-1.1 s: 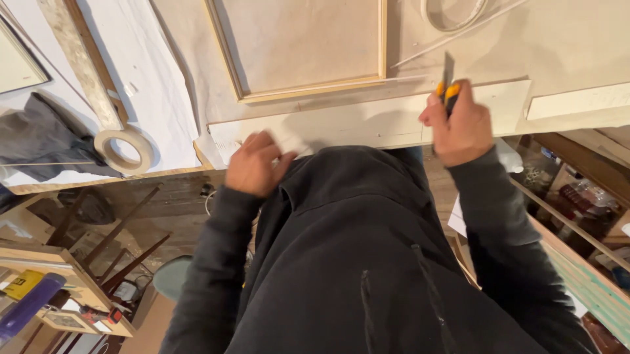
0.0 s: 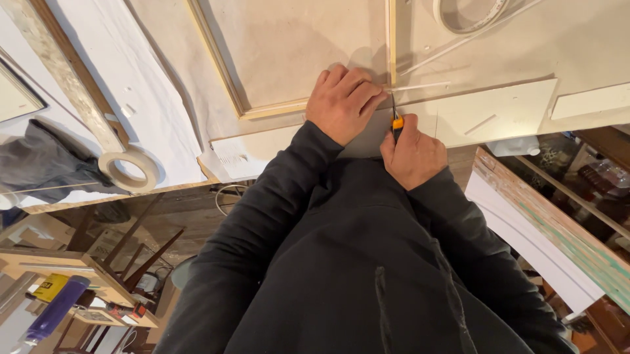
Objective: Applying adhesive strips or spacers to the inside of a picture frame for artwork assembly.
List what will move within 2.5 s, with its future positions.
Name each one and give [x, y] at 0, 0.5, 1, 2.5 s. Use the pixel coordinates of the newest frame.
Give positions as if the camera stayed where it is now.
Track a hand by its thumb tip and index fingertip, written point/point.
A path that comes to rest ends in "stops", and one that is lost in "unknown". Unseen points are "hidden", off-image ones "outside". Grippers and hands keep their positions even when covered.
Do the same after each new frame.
yellow and black utility knife: [397, 122] [395, 123] [393, 122] [387, 158]
thin white spacer strip: [396, 89] [394, 91] [393, 89] [308, 149]
left hand: [383, 94]/[376, 93] [385, 93]/[370, 96] [384, 92]/[370, 94] [371, 147]/[374, 138]
right hand: [387, 135]/[405, 119] [387, 136]/[405, 119] [387, 135]/[403, 120] [379, 169]/[396, 155]

